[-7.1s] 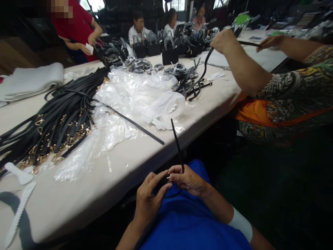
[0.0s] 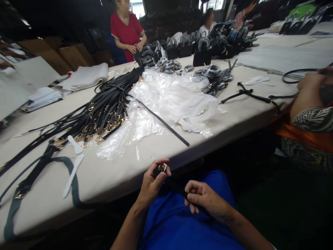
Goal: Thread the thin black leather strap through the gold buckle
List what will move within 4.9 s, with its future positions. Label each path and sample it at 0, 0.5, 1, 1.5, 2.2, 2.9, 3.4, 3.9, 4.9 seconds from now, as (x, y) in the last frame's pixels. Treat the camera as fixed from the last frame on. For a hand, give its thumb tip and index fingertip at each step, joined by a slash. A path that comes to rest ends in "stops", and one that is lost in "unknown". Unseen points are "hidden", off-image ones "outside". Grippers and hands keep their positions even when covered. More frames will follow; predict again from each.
thin black leather strap with gold buckle: (172, 181) (176, 175) (181, 187) (185, 197) (181, 177) (173, 174) (178, 179) (180, 183) (198, 181)
left hand: (167, 173)/(169, 161) (163, 172)/(168, 159) (174, 184)/(182, 174) (180, 191)/(187, 189) (180, 177)/(185, 172) (166, 169)/(171, 162) (171, 177)/(177, 168) (175, 189)/(180, 175) (201, 187)/(201, 181)
right hand: (186, 195)/(185, 195) (194, 177)/(191, 177) (193, 183)/(190, 187) (193, 190)/(191, 193) (187, 176)/(186, 174) (190, 181)/(187, 183) (195, 179)/(188, 179) (199, 176)/(190, 165) (199, 182)/(199, 185)

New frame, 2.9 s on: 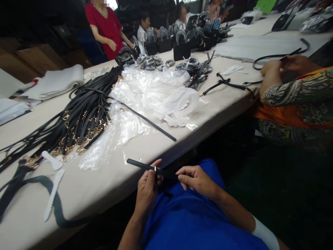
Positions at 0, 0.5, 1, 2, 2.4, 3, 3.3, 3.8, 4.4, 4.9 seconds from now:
thin black leather strap with gold buckle: (160, 172) (166, 177) (168, 180) (184, 175) (196, 180) (194, 184) (194, 184) (193, 183) (188, 184) (187, 191)
left hand: (153, 169)/(158, 161) (158, 176)/(164, 166) (162, 187)/(168, 172) (187, 180)/(188, 174) (197, 185)/(201, 180) (193, 185)/(196, 182) (192, 186)/(195, 181) (192, 185)/(194, 182) (187, 183)/(188, 177) (186, 189)/(187, 184)
right hand: (177, 176)/(175, 178) (181, 173)/(176, 174) (185, 170)/(177, 161) (184, 176)/(185, 178) (200, 171)/(201, 176) (199, 184)/(198, 188) (194, 183)/(194, 189) (196, 177)/(198, 186) (189, 189)/(188, 191) (189, 196)/(187, 200)

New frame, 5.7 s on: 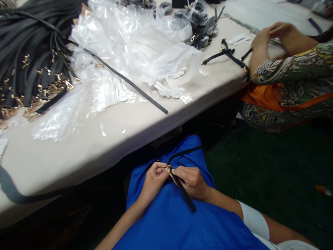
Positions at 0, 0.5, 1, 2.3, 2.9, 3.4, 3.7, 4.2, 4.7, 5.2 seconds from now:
thin black leather strap with gold buckle: (171, 172) (169, 174) (168, 172) (166, 174) (163, 173) (155, 167) (160, 171) (164, 171) (165, 176) (164, 179)
left hand: (172, 169)/(168, 167) (169, 175)/(172, 176) (168, 175)/(170, 173) (164, 168)/(167, 177) (163, 165)/(165, 170) (157, 162)/(160, 166) (162, 167)/(165, 172) (165, 171)/(169, 170) (166, 178)/(169, 179) (166, 181)/(169, 184)
right hand: (174, 175)/(172, 177) (172, 179)/(170, 180) (172, 179)/(169, 180) (168, 178)/(168, 181) (165, 174)/(163, 175) (162, 169)/(157, 167) (164, 165)/(159, 160) (167, 174)/(162, 163) (170, 180)/(164, 168) (170, 183)/(164, 172)

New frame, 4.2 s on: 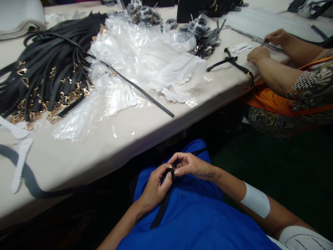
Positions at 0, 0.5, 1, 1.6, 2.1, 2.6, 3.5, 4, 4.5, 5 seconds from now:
thin black leather strap with gold buckle: (171, 172) (172, 176) (172, 180) (164, 166) (172, 164) (172, 161) (171, 169) (168, 173) (167, 175) (165, 170)
left hand: (172, 172)/(176, 172) (173, 179)/(177, 180) (173, 182)/(177, 185) (164, 162)/(169, 163) (171, 165)/(173, 162) (173, 163)/(171, 167) (172, 170)/(171, 172) (166, 170)/(167, 174) (169, 172)/(166, 175) (168, 166)/(165, 169)
right hand: (175, 174)/(169, 164) (177, 180)/(171, 169) (177, 184)/(171, 173) (173, 169)/(164, 161) (178, 170)/(172, 164) (176, 158)/(177, 164) (171, 171)/(170, 175) (173, 180)/(167, 180) (171, 179)/(166, 180) (171, 166)/(165, 156)

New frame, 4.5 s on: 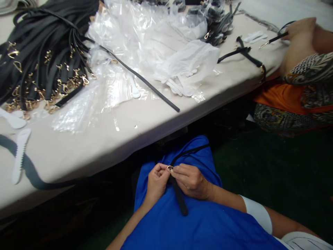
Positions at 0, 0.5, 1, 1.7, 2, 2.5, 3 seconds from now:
thin black leather strap with gold buckle: (171, 171) (169, 166) (173, 168) (173, 170) (173, 172) (168, 172) (166, 165)
left hand: (173, 168)/(169, 170) (173, 163)/(169, 165) (176, 167)/(172, 167) (175, 170)/(174, 170) (174, 173)/(174, 173) (168, 165)/(170, 171) (159, 160)/(158, 169)
right hand: (175, 175)/(169, 176) (175, 162)/(170, 152) (176, 170)/(172, 161) (177, 172)/(172, 163) (177, 175)/(173, 165) (177, 165)/(178, 165) (174, 168)/(165, 159)

